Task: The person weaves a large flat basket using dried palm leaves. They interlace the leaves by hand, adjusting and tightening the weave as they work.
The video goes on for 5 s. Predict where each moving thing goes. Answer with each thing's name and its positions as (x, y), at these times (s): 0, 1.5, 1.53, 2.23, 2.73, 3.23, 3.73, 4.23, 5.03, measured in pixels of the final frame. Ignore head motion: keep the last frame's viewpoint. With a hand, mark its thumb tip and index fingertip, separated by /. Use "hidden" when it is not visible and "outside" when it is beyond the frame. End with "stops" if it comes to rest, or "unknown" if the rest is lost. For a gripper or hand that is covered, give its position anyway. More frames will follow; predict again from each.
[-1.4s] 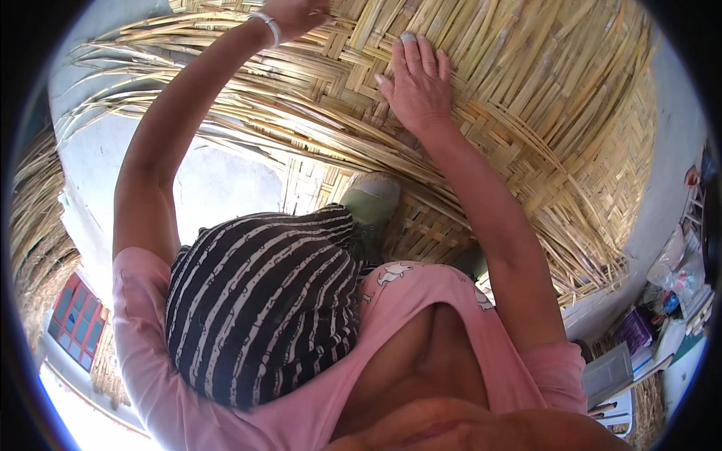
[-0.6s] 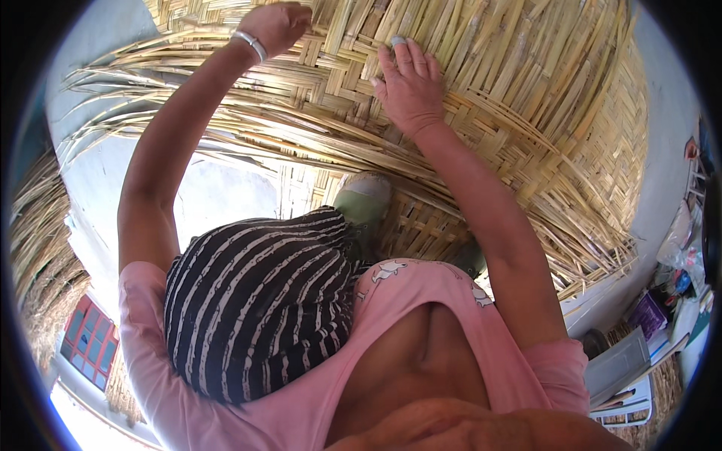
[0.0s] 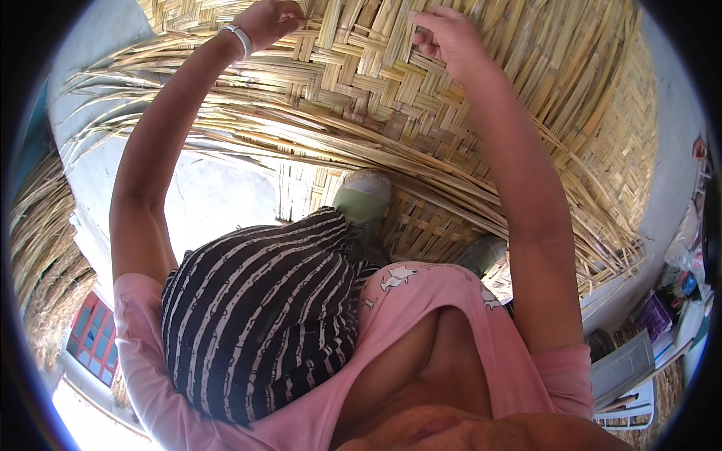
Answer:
left hand: (297, 25)/(299, 24) (309, 10)/(310, 6) (308, 12)/(309, 8) (301, 16)/(298, 18) (304, 20)/(297, 19) (301, 13)/(299, 13) (321, 27)/(322, 6) (385, 68)/(378, 26) (389, 75)/(394, 43)
right hand: (411, 23)/(426, 9) (410, 44)/(417, 33) (409, 45)/(417, 33) (407, 51)/(406, 31) (404, 42)/(406, 27) (390, 41)/(417, 24) (399, 47)/(422, 23) (411, 74)/(423, 45) (407, 120)/(422, 87)

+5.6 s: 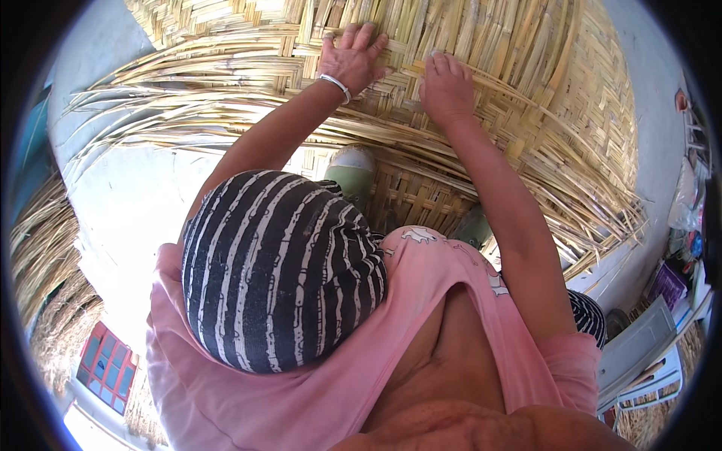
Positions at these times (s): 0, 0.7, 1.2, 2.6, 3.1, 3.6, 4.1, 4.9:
left hand: (388, 68)/(383, 35) (364, 66)/(349, 26) (363, 70)/(350, 36) (313, 19)/(313, 17) (307, 21)/(304, 17) (318, 19)/(317, 19) (313, 24)/(304, 16) (461, 67)/(475, 60)
right hand: (426, 78)/(429, 57) (373, 60)/(363, 35) (372, 67)/(362, 46) (389, 101)/(377, 77) (387, 99)/(377, 77) (390, 99)/(380, 76) (389, 100)/(379, 77) (514, 87)/(508, 87)

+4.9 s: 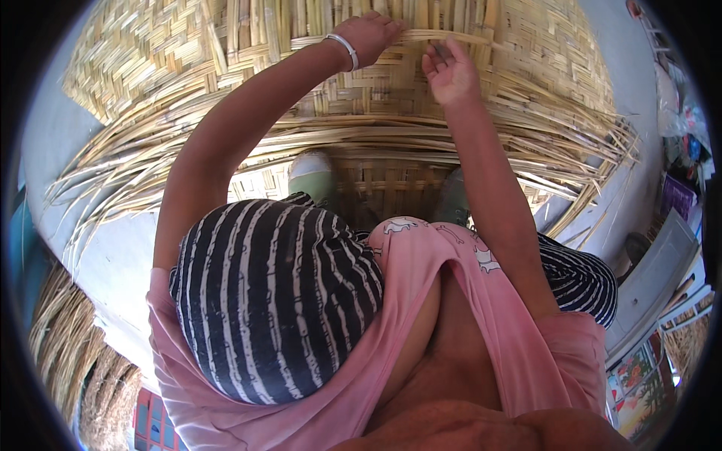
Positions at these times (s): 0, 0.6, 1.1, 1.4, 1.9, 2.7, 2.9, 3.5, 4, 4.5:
long dried palm leaf strip: (446, 36) (479, 48) hidden hidden hidden hidden hidden hidden hidden hidden
bunch of dried palm leaf strips: hidden hidden (374, 3) (363, 10) (373, 22) (379, 32) (376, 18) outside stops
left hand: (385, 38)/(399, 26) (399, 48)/(388, 47) (375, 20)/(363, 17) (369, 19)/(359, 12) (367, 2)/(368, 3) (407, 10)/(403, 13) (397, 16)/(394, 22) (390, 16)/(383, 22) (379, 18)/(379, 20) (349, 34)/(360, 29)
right hand: (447, 39)/(443, 41) (531, 30)/(524, 26) outside (444, 2)/(446, 4) outside (422, 2)/(426, 10) (422, 2)/(424, 9) (429, 14)/(429, 17) (434, 2)/(429, 10) (431, 12)/(435, 12)

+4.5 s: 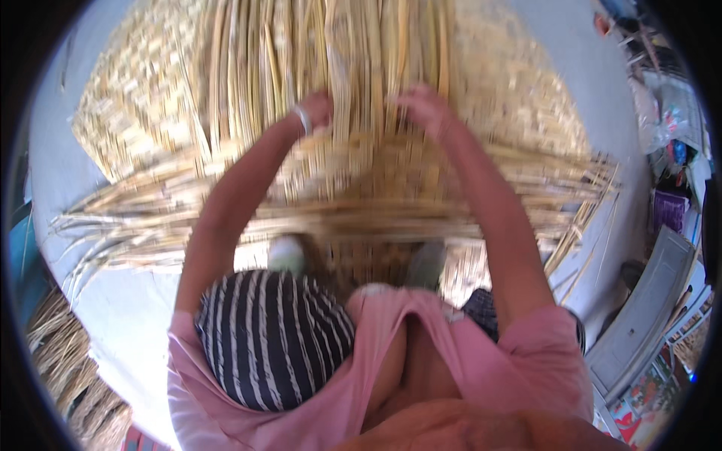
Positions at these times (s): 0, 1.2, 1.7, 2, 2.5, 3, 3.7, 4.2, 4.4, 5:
long dried palm leaf strip: hidden hidden (371, 98) (434, 91) (455, 108) hidden hidden hidden hidden hidden
bunch of dried palm leaf strips: (340, 77) hidden (337, 108) (339, 105) (331, 87) (457, 91) (429, 48) (431, 45) (416, 28) (418, 75)
left hand: (320, 117)/(330, 111) (308, 115)/(317, 117) (318, 111)/(329, 108) (332, 109)/(340, 106) (324, 83)/(327, 77) (399, 111)/(403, 90) (399, 102)/(385, 106) (399, 104)/(386, 116) (397, 93)/(387, 107) (403, 106)/(396, 105)
right hand: (387, 91)/(394, 89) (368, 58)/(367, 64) (426, 58)/(427, 65) (510, 82)/(511, 86) (562, 121)/(560, 127) (574, 81)/(567, 85) (430, 33)/(418, 35) (390, 17)/(389, 23) (440, 18)/(418, 24) outside

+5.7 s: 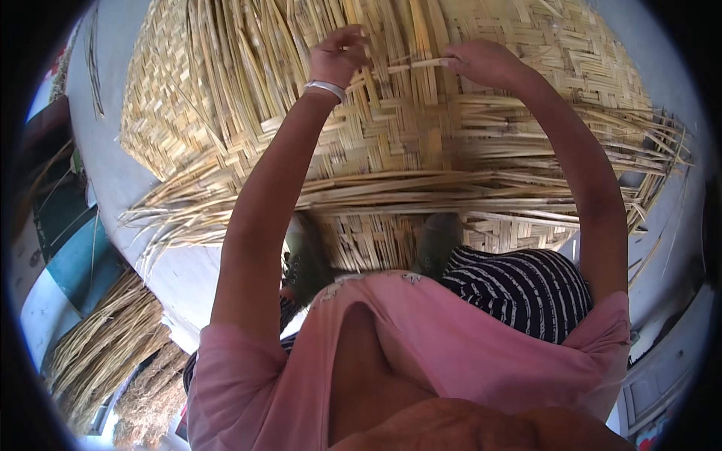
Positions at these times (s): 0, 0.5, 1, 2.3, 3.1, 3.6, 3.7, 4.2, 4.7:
long dried palm leaf strip: (423, 63) (401, 69) (404, 89) (413, 85) (463, 80) hidden hidden hidden hidden
left hand: (365, 49)/(363, 33) (383, 106)/(357, 78) (376, 128)/(346, 98) (330, 94)/(322, 78) (378, 114)/(358, 89) (373, 115)/(364, 95) (372, 117)/(365, 97) (375, 144)/(367, 119) (378, 132)/(368, 108)
right hand: (444, 63)/(457, 65) (422, 56)/(438, 54) (431, 82)/(444, 75) (376, 117)/(356, 112) (407, 85)/(410, 81) (409, 86)/(411, 88) (408, 90)/(410, 92) (380, 69)/(381, 71) (373, 72)/(379, 71)

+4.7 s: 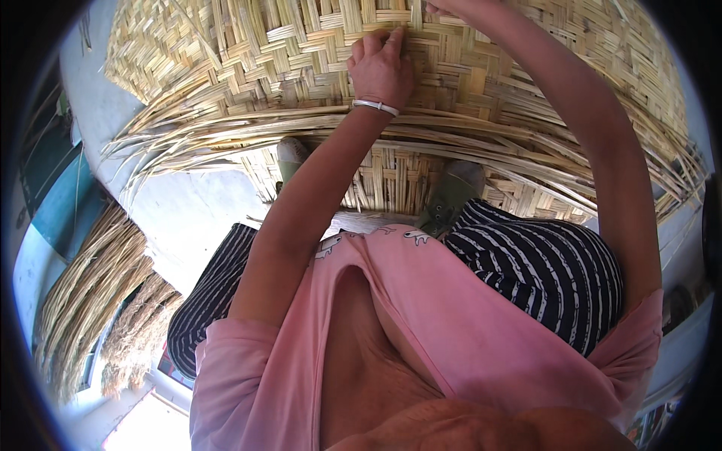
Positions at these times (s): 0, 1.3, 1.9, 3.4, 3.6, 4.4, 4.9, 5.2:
left hand: (407, 58)/(401, 30) (402, 22)/(383, 18) (417, 11)/(389, 16) (404, 82)/(391, 80) (411, 74)/(396, 71) (422, 70)/(397, 67) (414, 71)/(391, 66) (451, 24)/(458, 12)
right hand: outside outside outside (425, 73)/(436, 68) (426, 74)/(437, 66) (427, 68)/(440, 62) (482, 36)/(476, 43) (549, 42)/(539, 41)

